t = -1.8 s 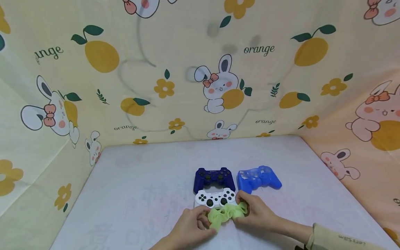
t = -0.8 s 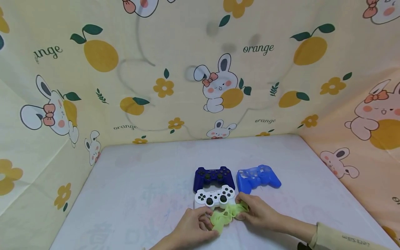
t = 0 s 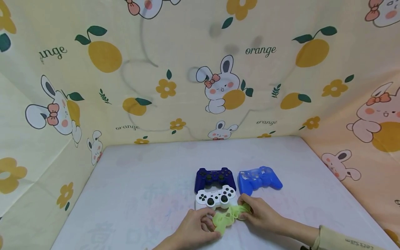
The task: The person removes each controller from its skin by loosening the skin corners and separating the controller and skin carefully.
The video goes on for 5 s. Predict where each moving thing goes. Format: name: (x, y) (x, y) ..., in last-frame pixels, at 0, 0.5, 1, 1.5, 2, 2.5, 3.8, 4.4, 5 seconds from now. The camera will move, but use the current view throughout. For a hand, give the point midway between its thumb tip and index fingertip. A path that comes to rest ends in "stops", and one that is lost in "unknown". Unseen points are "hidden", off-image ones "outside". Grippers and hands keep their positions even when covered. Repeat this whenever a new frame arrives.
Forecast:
light green silicone controller skin: (230, 215) (230, 215) (231, 216) (231, 216) (231, 217) (232, 217) (229, 209) (224, 202) (222, 198)
white game controller: (217, 198) (217, 198) (217, 199) (217, 201) (218, 203) (218, 201) (216, 199) (208, 203) (208, 203)
left hand: (223, 227) (223, 226) (223, 227) (223, 227) (223, 227) (225, 227) (216, 211) (208, 206) (210, 209)
right hand: (242, 211) (242, 212) (244, 212) (244, 213) (245, 217) (245, 217) (242, 207) (241, 201) (243, 194)

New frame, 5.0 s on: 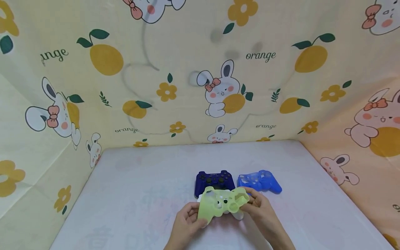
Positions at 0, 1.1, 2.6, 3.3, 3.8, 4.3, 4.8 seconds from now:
light green silicone controller skin: (222, 201) (215, 201) (221, 202) (237, 209) (248, 208) (251, 208) (254, 208)
left hand: (210, 212) (199, 202) (204, 204) (220, 211) (231, 211) (235, 213) (239, 215)
right hand: (243, 197) (239, 199) (244, 199) (261, 207) (271, 208) (273, 206) (276, 207)

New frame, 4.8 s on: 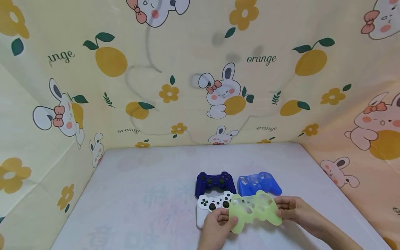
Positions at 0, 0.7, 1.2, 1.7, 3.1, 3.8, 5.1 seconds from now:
light green silicone controller skin: (254, 209) (267, 210) (270, 213) (271, 212) stops
left hand: (239, 215) (253, 217) (255, 215) (256, 215) (258, 213) (254, 210) (208, 192)
right hand: (276, 208) (287, 209) (292, 212) (292, 212) (294, 213) (291, 203) (244, 197)

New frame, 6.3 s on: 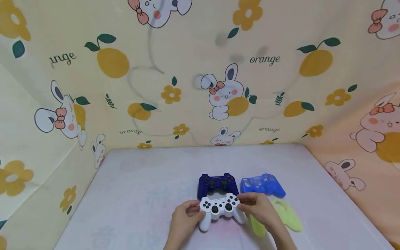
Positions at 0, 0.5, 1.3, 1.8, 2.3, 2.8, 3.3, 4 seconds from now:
right hand: (240, 201) (240, 204) (240, 205) (240, 206) (241, 207) (240, 210) (241, 212) (242, 214)

